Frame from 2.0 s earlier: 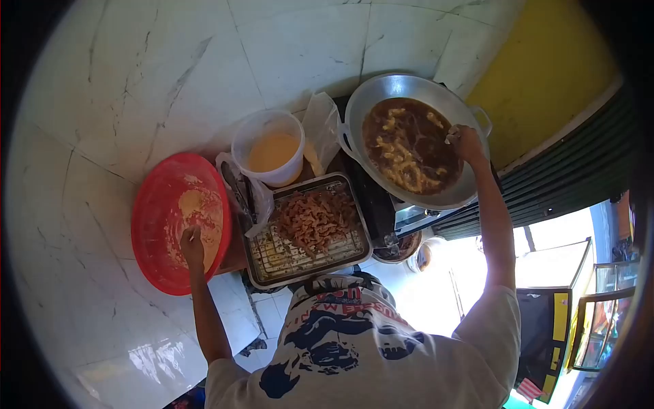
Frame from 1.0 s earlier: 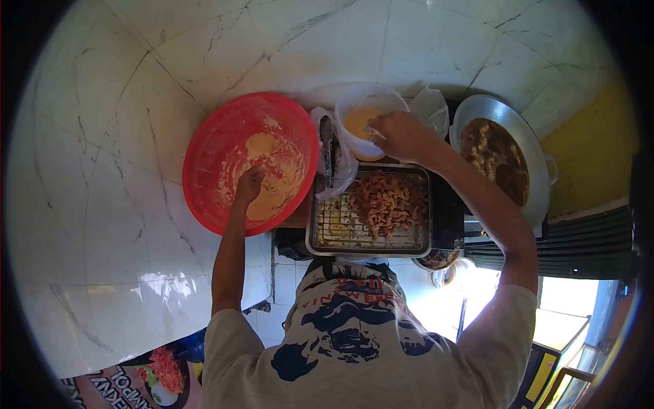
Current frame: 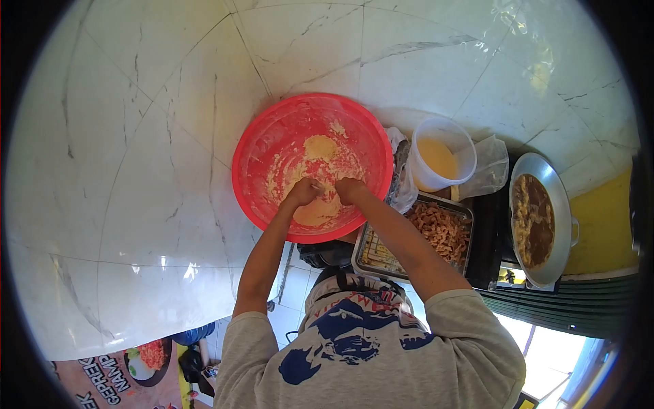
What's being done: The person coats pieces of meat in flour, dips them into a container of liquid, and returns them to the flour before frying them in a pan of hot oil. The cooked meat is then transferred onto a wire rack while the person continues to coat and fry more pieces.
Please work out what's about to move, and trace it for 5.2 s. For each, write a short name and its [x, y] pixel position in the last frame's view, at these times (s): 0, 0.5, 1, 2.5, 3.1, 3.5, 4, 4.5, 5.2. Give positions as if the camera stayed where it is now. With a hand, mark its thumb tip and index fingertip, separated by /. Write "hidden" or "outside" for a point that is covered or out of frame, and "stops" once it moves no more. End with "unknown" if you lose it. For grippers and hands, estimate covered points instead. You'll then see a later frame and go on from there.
flour-coated meat strip: hidden hidden hidden [344, 170] [395, 149] [543, 172] [551, 225] [561, 230] hidden
flour-coated meat strip: [320, 188] [316, 182] [316, 179] [309, 174] [318, 158] [343, 182] [350, 179] [355, 179] [503, 228]
left hand: [322, 195]/[322, 189] [319, 183]/[315, 185] [318, 174]/[319, 176] [312, 171]/[306, 171] [326, 158]/[321, 151] [348, 184]/[349, 181] [355, 178]/[357, 178] [359, 179]/[357, 174] [507, 217]/[503, 209]
right hand: [347, 199]/[343, 193] [348, 198]/[345, 194] [346, 210]/[345, 203] [337, 171]/[338, 170] [398, 149]/[396, 147] [545, 172]/[545, 167] [550, 228]/[551, 223] [562, 232]/[563, 229] [508, 245]/[515, 231]

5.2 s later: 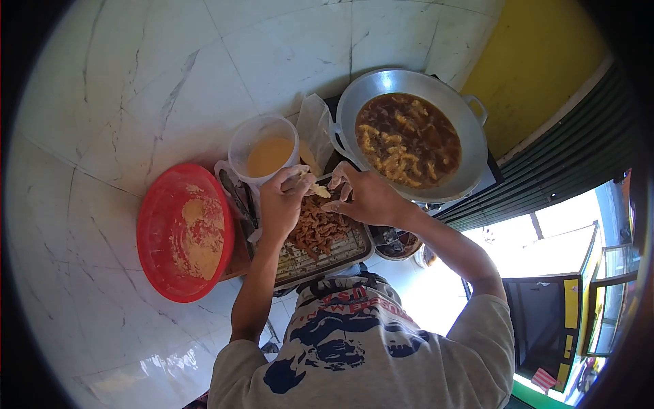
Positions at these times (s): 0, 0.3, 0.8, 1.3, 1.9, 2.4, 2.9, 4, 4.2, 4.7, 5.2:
flour-coated meat strip: [318, 189] [337, 181] [412, 116] hidden hidden hidden hidden hidden hidden hidden hidden
flour-coated meat strip: hidden hidden hidden hidden hidden hidden [213, 227] [210, 222] [209, 222] [206, 218] [200, 215]
left hand: [309, 177]/[307, 170] [319, 171]/[319, 164] [196, 219]/[196, 216] [195, 249]/[194, 247] [212, 245]/[208, 235] [227, 239]/[227, 231] [216, 232]/[219, 231] [223, 252]/[218, 243] [220, 254]/[215, 245] [211, 241]/[212, 235] [202, 243]/[200, 233]
right hand: [330, 203]/[338, 180] [348, 188]/[353, 174] [412, 121]/[413, 115] [367, 93]/[369, 94] [210, 208]/[213, 205] [213, 225]/[212, 221] [216, 228]/[213, 224] [215, 223]/[212, 221] [214, 223]/[213, 220] [207, 221]/[207, 216] [200, 218]/[202, 213]

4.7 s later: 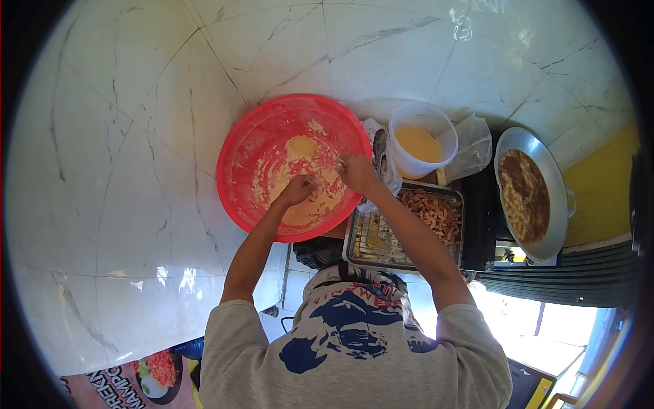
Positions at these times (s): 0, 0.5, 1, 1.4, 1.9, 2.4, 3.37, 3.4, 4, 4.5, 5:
flour-coated meat strip: [339, 165] [333, 158] [336, 144] [328, 161] [324, 153] [441, 113] [521, 182] [522, 181] hidden hidden hidden
flour-coated meat strip: hidden [301, 180] [281, 166] [290, 172] [301, 170] [291, 181] [305, 179] [305, 178] [433, 169] [513, 185] [548, 191]
left hand: [316, 188]/[319, 183] [308, 186]/[310, 174] [288, 163]/[290, 166] [292, 169]/[296, 174] [298, 167]/[302, 168] [297, 177]/[299, 174] [315, 180]/[312, 177] [314, 180]/[312, 177] [434, 163]/[432, 151] [520, 188]/[517, 167] [336, 173]/[331, 166]
right hand: [340, 169]/[341, 163] [334, 161]/[336, 157] [332, 145]/[334, 145] [322, 163]/[324, 165] [316, 156]/[317, 153] [438, 113]/[437, 103] [528, 180]/[527, 173] [529, 178]/[528, 171] [512, 187]/[515, 175] [508, 195]/[515, 178] [545, 193]/[546, 192]

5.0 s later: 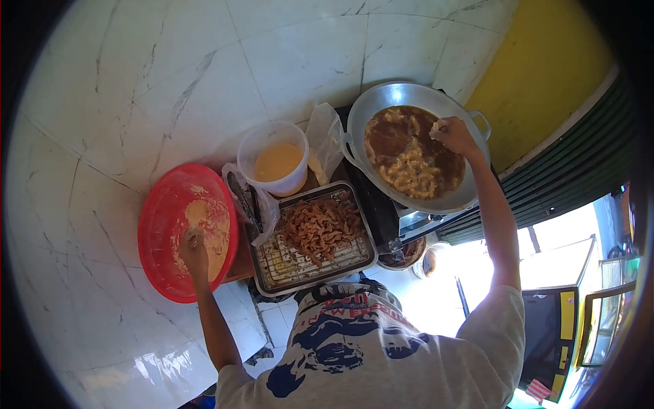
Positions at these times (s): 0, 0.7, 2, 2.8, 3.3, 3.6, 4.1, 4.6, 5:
flour-coated meat strip: hidden hidden hidden hidden [181, 231] [185, 238] [188, 239] [192, 242] [192, 244]
left hand: [200, 232]/[197, 227] [201, 250]/[199, 248] [214, 246]/[213, 241] [191, 243]/[189, 241] [185, 232]/[181, 226] [188, 240]/[185, 236] [193, 242]/[191, 239] [187, 237]/[191, 236] [188, 238]/[192, 240]
right hand: [431, 135]/[436, 133] [418, 90]/[419, 85] [222, 235]/[218, 229] [209, 235]/[211, 231] [221, 232]/[220, 229] [230, 243]/[228, 236] [229, 249]/[227, 247] [234, 252]/[231, 248] [236, 254]/[233, 250]

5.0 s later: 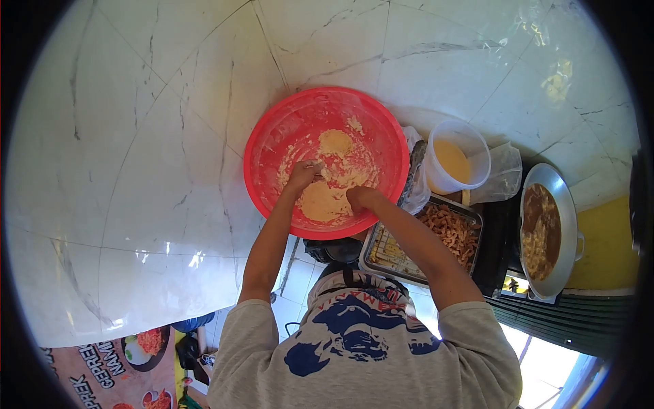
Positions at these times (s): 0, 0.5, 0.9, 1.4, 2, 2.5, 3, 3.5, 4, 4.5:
flour-coated meat strip: [322, 172] [322, 167] [322, 162] [329, 159] [356, 162] [441, 166] [435, 175] [436, 181] [518, 236] [545, 239]
flour-coated meat strip: hidden [351, 176] [354, 150] [359, 155] [372, 168] [492, 185] [557, 227] [556, 218] hidden hidden
left hand: [322, 163]/[323, 167] [324, 164]/[325, 167] [318, 157]/[321, 157] [329, 156]/[324, 158] [354, 149]/[357, 150] [442, 154]/[443, 154] [441, 171]/[438, 168] [444, 182]/[440, 173] [522, 242]/[529, 208] [505, 234]/[508, 215]
right hand: [359, 211]/[355, 203] [353, 185]/[352, 180] [348, 157]/[351, 154] [357, 155]/[357, 155] [367, 176]/[363, 168] [497, 180]/[493, 175] [558, 227]/[557, 227] [558, 223]/[559, 216] [528, 242]/[527, 233] [553, 239]/[550, 233]

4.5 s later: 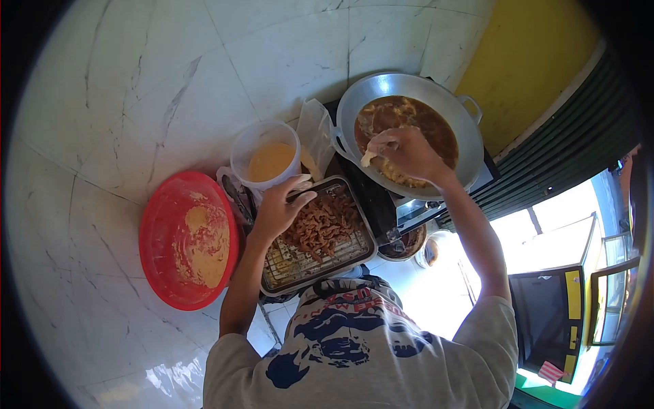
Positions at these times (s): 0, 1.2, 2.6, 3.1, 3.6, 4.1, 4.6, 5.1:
flour-coated meat strip: hidden hidden [191, 233] [193, 219] [202, 224] [220, 189] [420, 112] [435, 130]
left hand: [313, 195]/[306, 176] [205, 241]/[199, 236] [197, 237]/[183, 220] [171, 250]/[171, 246] [173, 255]/[180, 255] [219, 230]/[224, 227] [238, 246]/[232, 242] [238, 244]/[232, 242]
right hand: [376, 148]/[371, 145] [267, 187]/[270, 180] [195, 230]/[195, 225] [196, 223]/[196, 220] [197, 228]/[199, 228] [223, 187]/[225, 182] [424, 110]/[424, 107] [439, 127]/[438, 124]

